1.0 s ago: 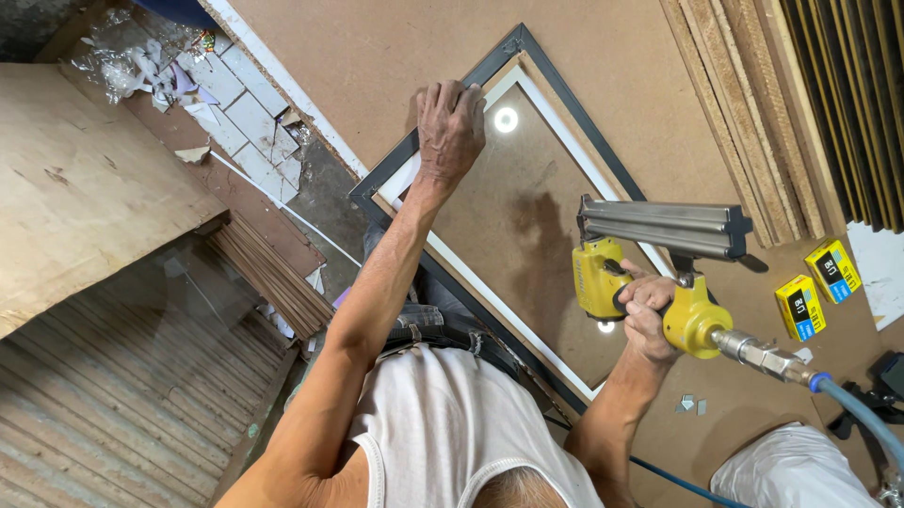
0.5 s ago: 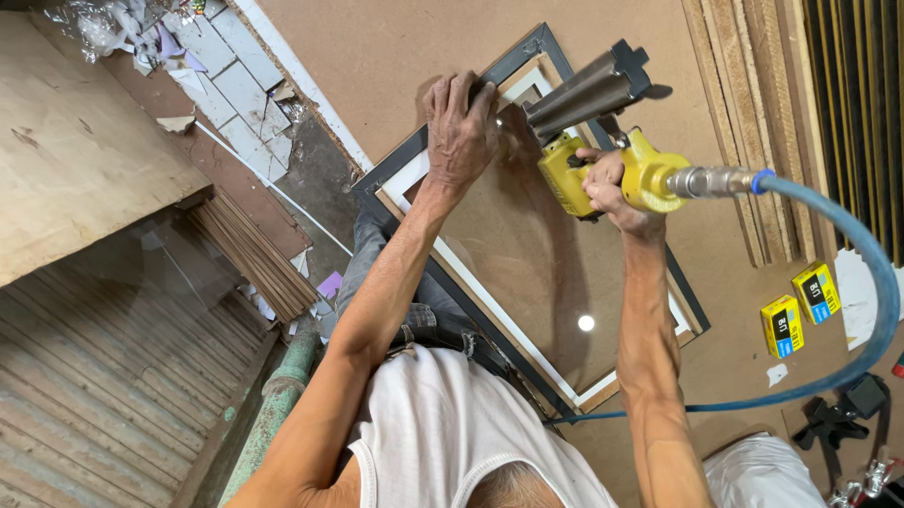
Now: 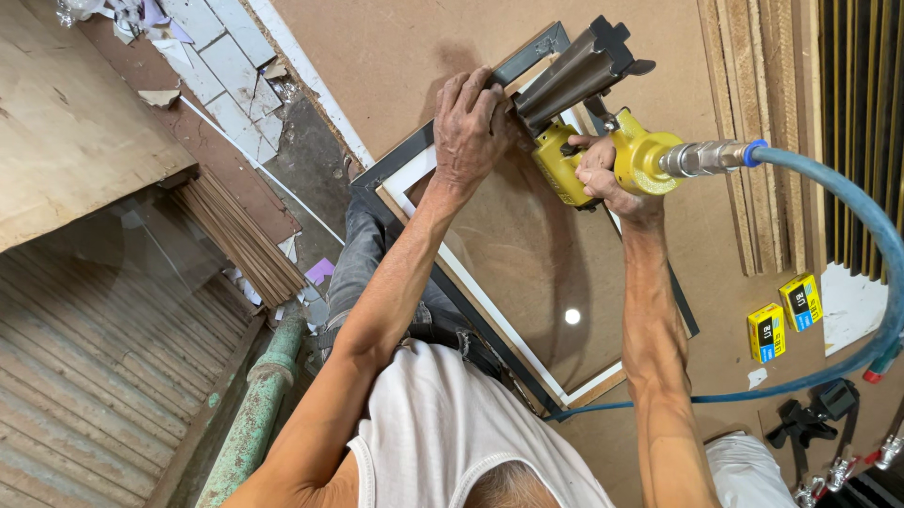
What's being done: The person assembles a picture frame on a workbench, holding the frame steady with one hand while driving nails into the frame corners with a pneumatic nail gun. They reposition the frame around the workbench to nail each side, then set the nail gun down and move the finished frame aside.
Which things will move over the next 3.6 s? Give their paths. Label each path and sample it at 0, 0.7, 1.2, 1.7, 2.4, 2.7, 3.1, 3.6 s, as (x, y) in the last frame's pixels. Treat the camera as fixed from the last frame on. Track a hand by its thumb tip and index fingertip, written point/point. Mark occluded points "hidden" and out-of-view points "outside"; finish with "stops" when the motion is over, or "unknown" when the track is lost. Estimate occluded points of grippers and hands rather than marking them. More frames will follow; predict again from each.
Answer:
yellow pneumatic nail gun: (593, 134) (595, 139) (607, 150) (606, 134) (604, 139) (593, 152) (517, 180) (517, 178)
left hand: (502, 101)/(495, 88) (502, 102)/(495, 89) outside unknown
right hand: (584, 168)/(597, 177) (590, 175)/(600, 182) (597, 182)/(611, 189) (597, 167)/(611, 173) (601, 167)/(611, 173) (586, 181)/(597, 187) (518, 212)/(528, 219) (517, 208)/(525, 215)

